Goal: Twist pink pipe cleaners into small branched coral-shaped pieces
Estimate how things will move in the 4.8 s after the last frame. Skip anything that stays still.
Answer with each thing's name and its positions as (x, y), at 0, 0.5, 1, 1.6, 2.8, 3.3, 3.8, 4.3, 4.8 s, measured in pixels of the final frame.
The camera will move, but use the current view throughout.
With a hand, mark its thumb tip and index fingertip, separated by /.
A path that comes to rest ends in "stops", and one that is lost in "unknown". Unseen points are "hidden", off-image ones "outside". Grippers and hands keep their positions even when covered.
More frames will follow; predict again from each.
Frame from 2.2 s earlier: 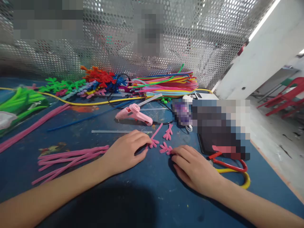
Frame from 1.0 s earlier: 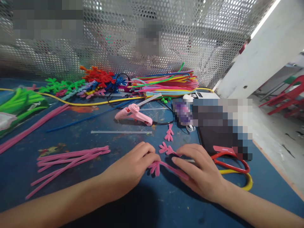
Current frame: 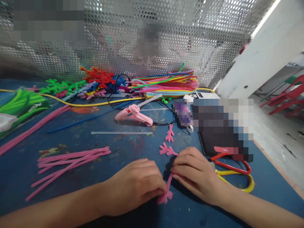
pink pipe cleaner branched piece: (167, 192) (166, 188) (163, 206) (158, 170) (160, 178) (157, 168) (158, 166) stops
left hand: (164, 192)/(162, 200) (162, 183)/(166, 185) (160, 194)/(165, 201) (163, 166)/(154, 170) (166, 179)/(151, 192) (165, 172)/(148, 181) (164, 171)/(146, 178) (165, 167)/(147, 176) (167, 168)/(145, 173)
right hand: (177, 175)/(172, 173) (175, 181)/(168, 180) (170, 198)/(163, 200) (164, 165)/(155, 153) (169, 184)/(171, 192) (168, 183)/(171, 193) (167, 178)/(169, 188) (165, 178)/(167, 186) (165, 180)/(164, 186)

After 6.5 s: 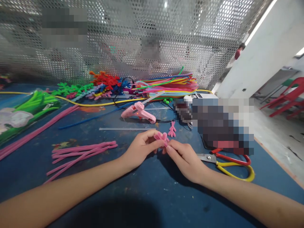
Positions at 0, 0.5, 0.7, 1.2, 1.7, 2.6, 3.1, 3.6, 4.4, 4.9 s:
pink pipe cleaner branched piece: (162, 139) (162, 142) (162, 142) (165, 144) (162, 144) (168, 138) (169, 139) (169, 138) (172, 132) (171, 138)
left hand: (166, 141)/(163, 144) (165, 140)/(162, 143) (167, 143)/(162, 147) (167, 145)/(161, 148) (164, 142)/(161, 147) (173, 135)/(173, 136) (175, 141)/(169, 144) (174, 141)/(170, 143) (169, 136)/(169, 134) (170, 140)/(169, 141)
right hand: (167, 148)/(169, 158) (174, 144)/(171, 146) (174, 141)/(172, 144) (185, 123)/(189, 112) (192, 126)/(192, 114) (177, 142)/(173, 142) (176, 140)/(173, 139) (176, 138)/(171, 134) (177, 135)/(176, 134) (175, 142)/(173, 140)

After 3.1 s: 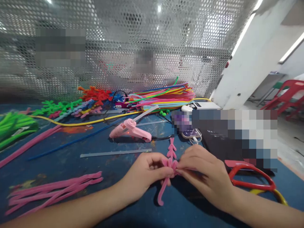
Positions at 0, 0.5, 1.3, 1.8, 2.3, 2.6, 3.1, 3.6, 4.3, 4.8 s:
pink pipe cleaner branched piece: (170, 168) (171, 167) (173, 157) (172, 169) (172, 171) (171, 166) stops
left hand: (179, 173)/(171, 175) (177, 172)/(172, 173) (169, 165)/(170, 161) (172, 175)/(170, 175) (173, 186)/(163, 171) (175, 174)/(175, 166) (176, 172)/(172, 165) (175, 172)/(169, 164) (174, 173)/(169, 165) (178, 172)/(172, 163)
right hand: (180, 171)/(176, 170) (180, 167)/(173, 163) (181, 163)/(179, 161) (179, 174)/(175, 172) (182, 181)/(175, 179) (181, 173)/(175, 168) (181, 165)/(177, 162) (180, 163)/(177, 164) (180, 164)/(178, 164) (181, 165)/(180, 167)

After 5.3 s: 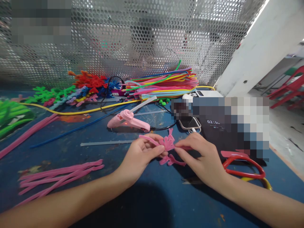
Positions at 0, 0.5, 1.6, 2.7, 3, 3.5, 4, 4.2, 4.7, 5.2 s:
pink pipe cleaner branched piece: (167, 144) (173, 173) (180, 199) (174, 165) (179, 169) (183, 172) (183, 171) (184, 169) (175, 163) (166, 158)
left hand: (166, 148)/(163, 141) (175, 174)/(169, 160) (177, 196)/(185, 192) (171, 165)/(170, 166) (158, 170)/(177, 171) (162, 177)/(171, 175) (163, 181)/(169, 177) (164, 182)/(172, 176) outside (167, 155)/(168, 155)
right hand: (177, 149)/(175, 150) (175, 167)/(174, 172) (171, 172)/(170, 182) (176, 166)/(179, 185) (175, 164)/(188, 184) (175, 172)/(186, 183) (174, 176)/(178, 184) (178, 176)/(178, 182) (179, 224)/outside (179, 166)/(170, 162)

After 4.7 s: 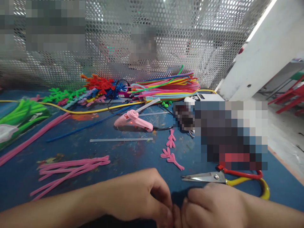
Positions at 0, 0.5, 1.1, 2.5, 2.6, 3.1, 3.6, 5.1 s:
pink pipe cleaner branched piece: (175, 159) (167, 154) (161, 156) (151, 188) (149, 190) (156, 194) (155, 186) (148, 187)
left hand: (170, 227)/outside (168, 151)/(169, 152) (167, 157)/(162, 159) (161, 201)/(146, 185) (162, 208)/(143, 189) (156, 212)/(156, 192) (158, 212)/(154, 188) (152, 209)/(145, 188)
right hand: (178, 215)/(186, 225) (178, 161)/(171, 157) (173, 180)/(161, 177) (152, 196)/(154, 180) (151, 199)/(154, 184) (157, 203)/(160, 189) (153, 203)/(158, 192) (151, 209)/(146, 194)

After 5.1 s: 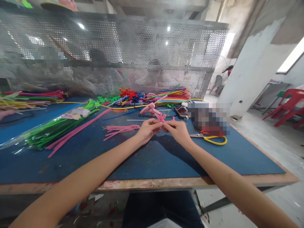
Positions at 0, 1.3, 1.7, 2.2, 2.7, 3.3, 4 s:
pink pipe cleaner branched piece: (161, 119) (164, 119) (163, 119) (162, 121) (161, 120) (161, 120) (162, 129)
left hand: (164, 124)/(160, 124) (164, 121)/(165, 122) (165, 123)/(163, 123) (165, 127)/(165, 124) (164, 122)/(163, 122) (165, 124)/(164, 124) (161, 129)/(160, 131)
right hand: (163, 124)/(160, 124) (164, 124)/(163, 126) (165, 124)/(163, 127) (163, 125)/(163, 131) (166, 122)/(161, 129) (164, 124)/(165, 127) (163, 127)/(165, 130)

